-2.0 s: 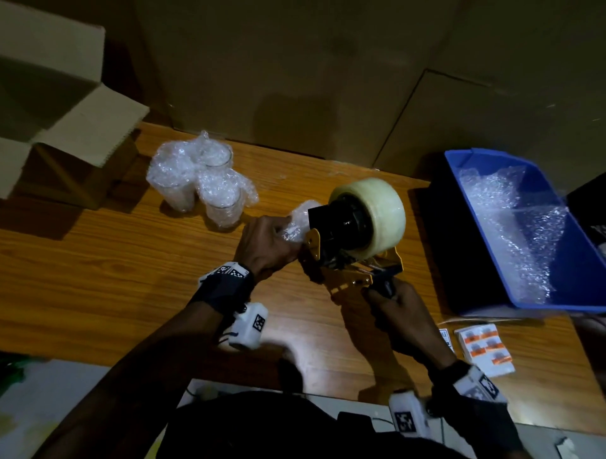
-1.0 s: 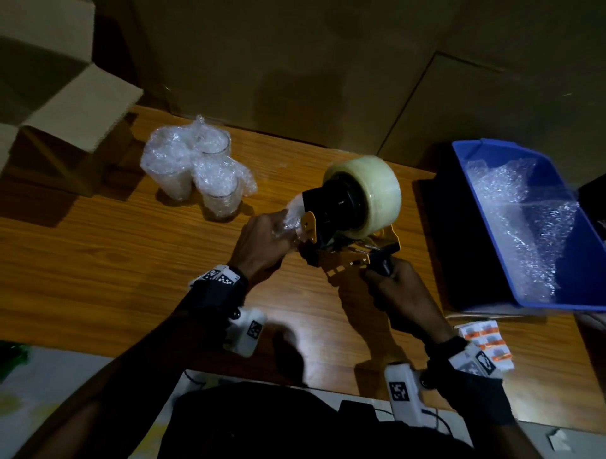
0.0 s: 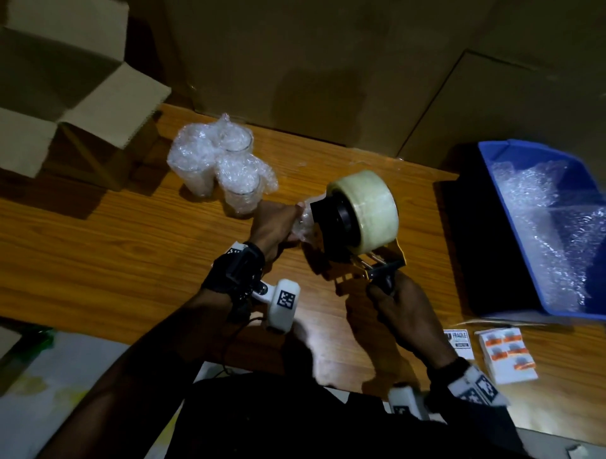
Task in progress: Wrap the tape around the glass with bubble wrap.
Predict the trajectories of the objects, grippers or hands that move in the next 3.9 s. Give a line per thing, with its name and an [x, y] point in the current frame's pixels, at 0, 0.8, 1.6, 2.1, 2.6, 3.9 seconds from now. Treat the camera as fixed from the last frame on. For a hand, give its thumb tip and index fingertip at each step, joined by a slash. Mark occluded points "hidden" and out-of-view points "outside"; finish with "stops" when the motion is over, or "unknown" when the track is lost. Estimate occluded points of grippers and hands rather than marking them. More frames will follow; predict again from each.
tape dispenser with clear tape roll: [358, 223] [352, 222] [359, 225] [356, 237] stops
bubble-wrapped glass: [303, 222] [299, 220] [306, 211] [307, 218] [306, 218] [301, 225]
left hand: [301, 205]/[295, 216] [304, 235]/[301, 210] [301, 205]/[291, 204] [301, 210]/[292, 231] [293, 234]/[301, 200] [295, 251]/[294, 196]
right hand: [368, 286]/[372, 288] [368, 281]/[368, 276] [379, 287]/[382, 284] [372, 293]/[372, 289] [372, 290]/[368, 284] [376, 296]/[373, 292]

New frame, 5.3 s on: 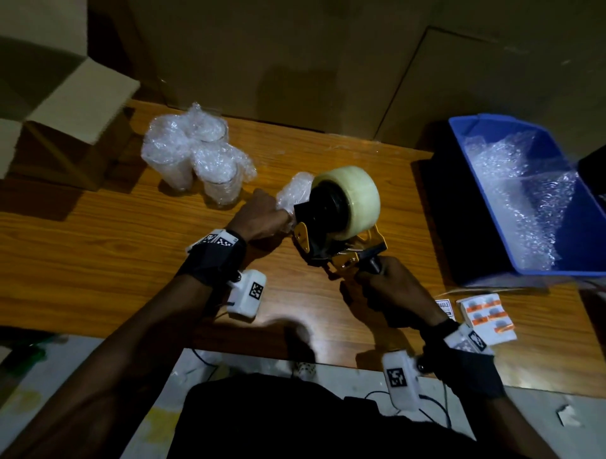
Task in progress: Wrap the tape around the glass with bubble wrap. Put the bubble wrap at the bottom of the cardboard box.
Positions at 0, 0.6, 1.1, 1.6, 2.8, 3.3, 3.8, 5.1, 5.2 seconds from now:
tape dispenser with clear tape roll: [341, 216] [354, 224] [384, 216] [388, 179] [373, 146] stops
bubble-wrapped glass: [294, 196] [302, 207] [309, 176] [281, 173] [295, 201] [291, 199] [290, 179] stops
open cardboard box: [49, 99] [49, 99] [49, 99] [49, 99] [49, 99] [49, 99] [49, 99] outside outside
left hand: [291, 220]/[282, 226] [329, 191]/[295, 211] [327, 155]/[306, 183] [281, 141]/[287, 155] [317, 216]/[287, 183] [302, 219]/[277, 187] [286, 210]/[280, 186] outside outside
right hand: [355, 275]/[352, 279] [372, 275]/[373, 272] [375, 268]/[373, 275] [386, 233]/[395, 246] [370, 190]/[379, 181] [296, 218]/[302, 181] [291, 198]/[304, 162] [15, 168]/[16, 124] [24, 179]/[29, 148]

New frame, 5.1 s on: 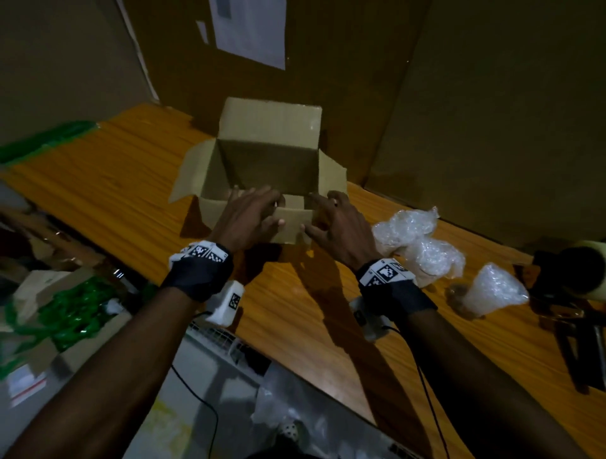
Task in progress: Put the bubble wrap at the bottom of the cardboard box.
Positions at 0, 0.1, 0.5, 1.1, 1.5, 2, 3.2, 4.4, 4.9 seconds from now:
open cardboard box: [265, 178] [264, 190] [282, 233] stops
bubble wrap sheet: hidden hidden hidden hidden hidden outside outside [472, 267] [396, 269]
left hand: [285, 219]/[280, 207] [284, 230]/[283, 225] [274, 286]/[252, 280] [475, 325]/[462, 303] outside outside outside [314, 267]/[281, 227] [318, 276]/[312, 245]
right hand: [305, 226]/[313, 195] [309, 235]/[314, 213] [349, 282]/[351, 271] [518, 286]/[521, 272] outside outside outside [601, 306]/[598, 223] [491, 230]/[494, 213]

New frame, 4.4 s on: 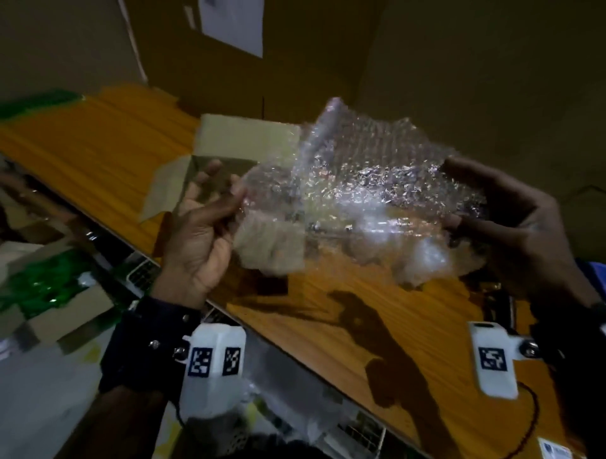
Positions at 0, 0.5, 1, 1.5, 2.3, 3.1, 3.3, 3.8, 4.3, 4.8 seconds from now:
bubble wrap sheet: [360, 194] [316, 207] [254, 163] [246, 170] [233, 201] [236, 225] [238, 220] [242, 205] [249, 184] hidden
left hand: [243, 194]/[224, 166] [248, 203]/[248, 182] [202, 162]/[204, 138] [175, 129]/[171, 139] [206, 186]/[211, 152] [171, 198]/[203, 160] unknown
right hand: [449, 225]/[451, 164] [396, 183]/[396, 167] [334, 161]/[336, 153] [307, 142]/[312, 138] [249, 188]/[243, 173] [236, 220]/[231, 215] unknown

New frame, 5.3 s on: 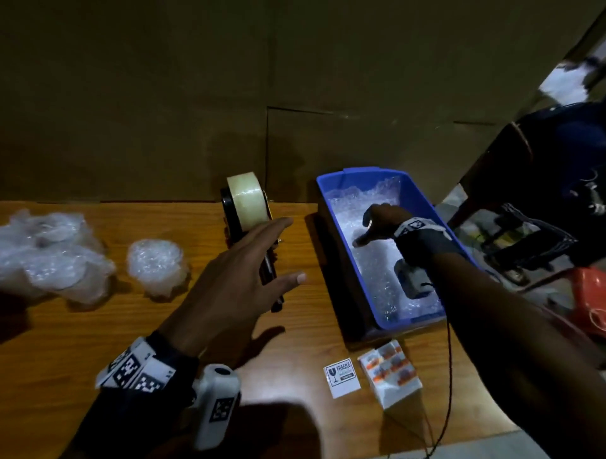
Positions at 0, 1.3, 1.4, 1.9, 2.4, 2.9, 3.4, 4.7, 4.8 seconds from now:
bubble wrap sheet: [379, 248] [393, 190] [382, 186] [64, 191] hidden outside outside outside outside
left hand: [305, 276]/[293, 214] [371, 160]/[379, 155] [351, 158]/[359, 137] [18, 214]/[2, 200] unknown
right hand: [354, 247]/[368, 228] [456, 159]/[445, 190] [441, 169]/[421, 201] [175, 195]/[151, 165] outside outside outside outside outside

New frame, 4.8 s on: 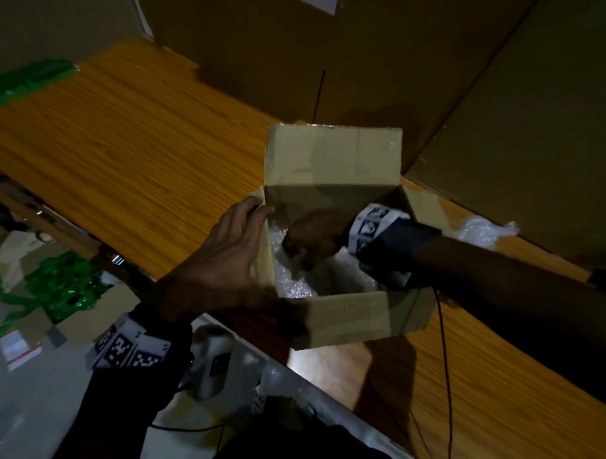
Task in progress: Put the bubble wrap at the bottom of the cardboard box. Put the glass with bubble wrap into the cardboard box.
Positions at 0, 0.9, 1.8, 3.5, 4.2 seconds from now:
bubble-wrapped glass: [466, 248] [466, 248] [468, 251] [306, 249] [305, 256]
bubble-wrapped glass: [487, 284] [487, 284] [487, 282] [371, 248] [352, 253]
bubble wrap sheet: [308, 270] [336, 262] [336, 262] [336, 262] hidden
left hand: [283, 301]/[275, 207] [496, 310]/[484, 224] [475, 271]/[463, 226] [329, 236]/[312, 212] [278, 246]/[274, 234]
right hand: [297, 270]/[294, 255] [534, 273]/[542, 251] [476, 297]/[505, 261] [347, 244]/[341, 210] [356, 245]/[330, 217]

